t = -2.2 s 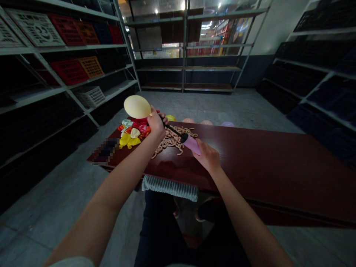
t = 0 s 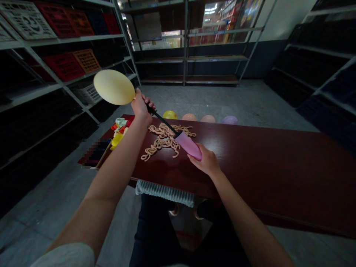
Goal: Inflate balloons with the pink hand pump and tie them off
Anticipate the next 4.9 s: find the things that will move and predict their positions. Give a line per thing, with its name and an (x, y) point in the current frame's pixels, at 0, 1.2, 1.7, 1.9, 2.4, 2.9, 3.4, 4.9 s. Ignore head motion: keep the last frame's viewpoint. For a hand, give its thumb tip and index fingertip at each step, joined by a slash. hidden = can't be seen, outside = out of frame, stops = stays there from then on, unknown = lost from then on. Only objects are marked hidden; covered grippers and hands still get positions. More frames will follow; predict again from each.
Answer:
pale yellow balloon: (114, 87) (106, 116) (116, 97) (139, 103) (134, 123) (93, 119) (121, 105) (127, 100)
pink hand pump: (185, 142) (175, 147) (185, 141) (188, 141) (180, 147) (176, 148) (187, 141) (187, 138)
left hand: (136, 83)/(142, 98) (133, 116)/(130, 121) (140, 95)/(143, 106) (157, 100)/(162, 115) (153, 121)/(156, 129) (120, 115)/(122, 122) (145, 101)/(148, 115) (148, 100)/(154, 109)
right hand: (189, 154)/(193, 146) (183, 158)/(186, 149) (192, 152)/(195, 142) (192, 152)/(196, 143) (188, 155)/(190, 145) (187, 158)/(187, 147) (193, 151)/(196, 142) (192, 149)/(196, 141)

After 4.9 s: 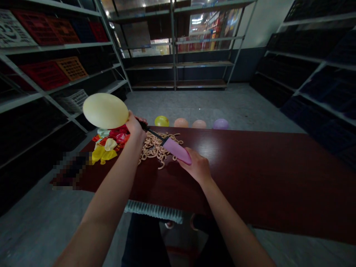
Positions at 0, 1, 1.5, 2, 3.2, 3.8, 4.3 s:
pale yellow balloon: (106, 111) (73, 130) (78, 107) (120, 117) (71, 104) (116, 126) (90, 137)
pink hand pump: (174, 148) (166, 158) (172, 151) (176, 148) (173, 150) (171, 153) (166, 158)
left hand: (130, 109)/(137, 119) (106, 124)/(112, 132) (111, 101)/(123, 116) (146, 116)/(153, 128) (108, 101)/(120, 114) (142, 128)/(146, 135) (120, 133)/(123, 140)
right hand: (180, 159)/(184, 149) (176, 166)/(177, 153) (180, 161)/(183, 151) (181, 159)/(185, 149) (181, 160)/(184, 150) (179, 162)/(181, 151) (176, 166)/(176, 154)

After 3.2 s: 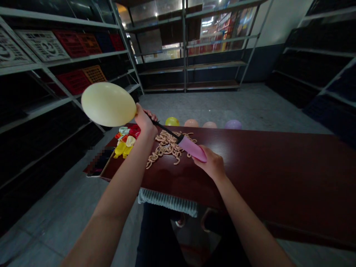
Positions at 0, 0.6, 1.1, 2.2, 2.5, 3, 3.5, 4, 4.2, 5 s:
pale yellow balloon: (108, 105) (139, 124) (117, 132) (141, 118) (129, 126) (92, 117) (113, 80) (135, 120) (131, 130) (94, 111)
pink hand pump: (189, 146) (187, 149) (181, 154) (189, 147) (184, 150) (181, 153) (193, 145) (190, 150) (188, 150) (191, 148)
left hand: (135, 101)/(144, 113) (160, 126)/(164, 132) (141, 130)/(144, 136) (163, 123)/(168, 130) (153, 127)/(155, 133) (124, 118)/(128, 125) (149, 93)/(156, 107) (161, 123)/(166, 134) (157, 129)/(162, 138) (132, 107)/(143, 118)
right hand: (195, 156)/(199, 147) (193, 158)/(195, 148) (191, 162)/(191, 151) (194, 156)/(198, 147) (191, 159)/(193, 147) (190, 161)/(192, 149) (198, 155)/(201, 146) (194, 157)/(198, 148) (193, 158)/(197, 150) (197, 157)/(201, 148)

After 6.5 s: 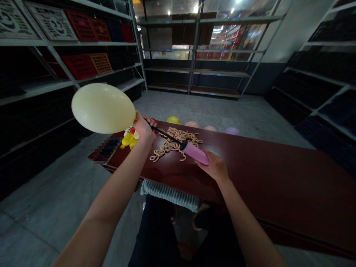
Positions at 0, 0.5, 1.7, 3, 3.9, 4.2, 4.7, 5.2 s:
pale yellow balloon: (103, 108) (151, 102) (102, 106) (125, 115) (152, 104) (148, 114) (112, 121) (108, 96)
pink hand pump: (192, 151) (202, 148) (193, 150) (190, 151) (200, 147) (195, 148) (188, 153) (197, 148)
left hand: (139, 109)/(143, 118) (178, 107)/(183, 122) (136, 104)/(144, 117) (152, 120)/(155, 128) (176, 110)/(181, 122) (172, 120)/(175, 127) (141, 121)/(144, 127) (146, 99)/(155, 111)

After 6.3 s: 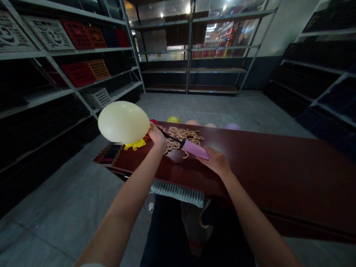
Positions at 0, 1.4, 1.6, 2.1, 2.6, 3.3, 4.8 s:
pale yellow balloon: (123, 122) (138, 115) (116, 115) (117, 103) (149, 113) (104, 117) (110, 108)
pink hand pump: (192, 148) (194, 146) (192, 149) (197, 144) (199, 143) (190, 149) (191, 146)
left hand: (150, 120)/(157, 127) (163, 121)/(166, 125) (146, 119)/(149, 123) (150, 103)/(157, 113) (176, 118)/(181, 124) (137, 119)/(142, 123) (143, 107)/(150, 116)

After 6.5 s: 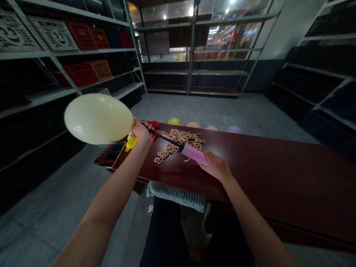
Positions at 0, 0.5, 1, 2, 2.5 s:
pale yellow balloon: (99, 119) (140, 94) (143, 117) (121, 84) (148, 109)
pink hand pump: (191, 152) (204, 145) (197, 148) (201, 145) (198, 147)
left hand: (136, 113)/(142, 122) (177, 107)/(182, 117) (172, 120)/(176, 127) (160, 99)/(167, 108) (177, 118)/(181, 125)
right hand: (201, 160)/(201, 152) (207, 157)/(209, 149) (202, 158)/(204, 150) stops

